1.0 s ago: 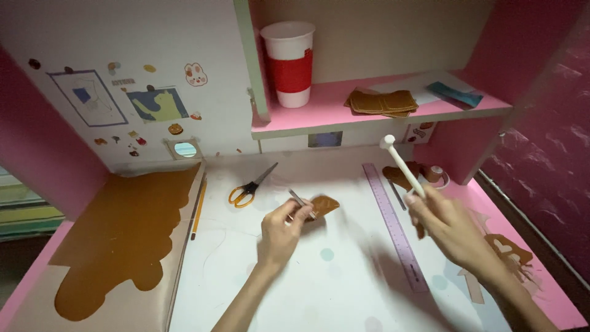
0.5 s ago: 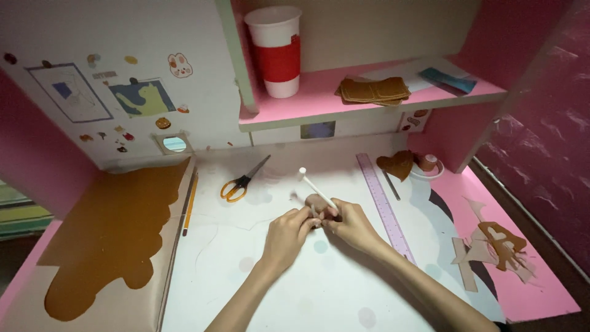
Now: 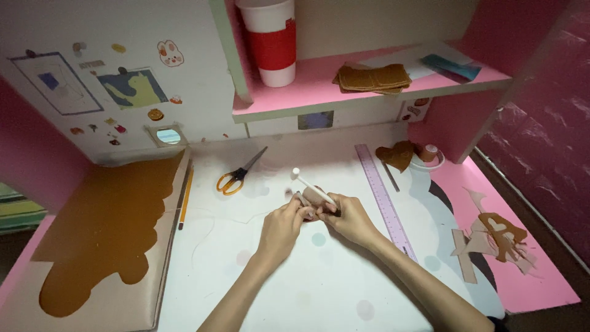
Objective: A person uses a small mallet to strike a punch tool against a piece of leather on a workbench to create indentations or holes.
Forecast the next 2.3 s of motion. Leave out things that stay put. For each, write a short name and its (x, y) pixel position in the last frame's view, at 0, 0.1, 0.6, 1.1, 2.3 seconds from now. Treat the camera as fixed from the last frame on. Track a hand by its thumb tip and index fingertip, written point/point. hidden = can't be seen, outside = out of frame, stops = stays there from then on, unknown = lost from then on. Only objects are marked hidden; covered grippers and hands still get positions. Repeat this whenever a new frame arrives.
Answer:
small white mallet: (314, 189) (315, 188) (314, 189) (315, 189) (343, 212)
right hand: (319, 218)/(328, 216) (318, 220)/(329, 217) (318, 220)/(330, 216) (318, 220)/(331, 216) (371, 223)/(385, 228)

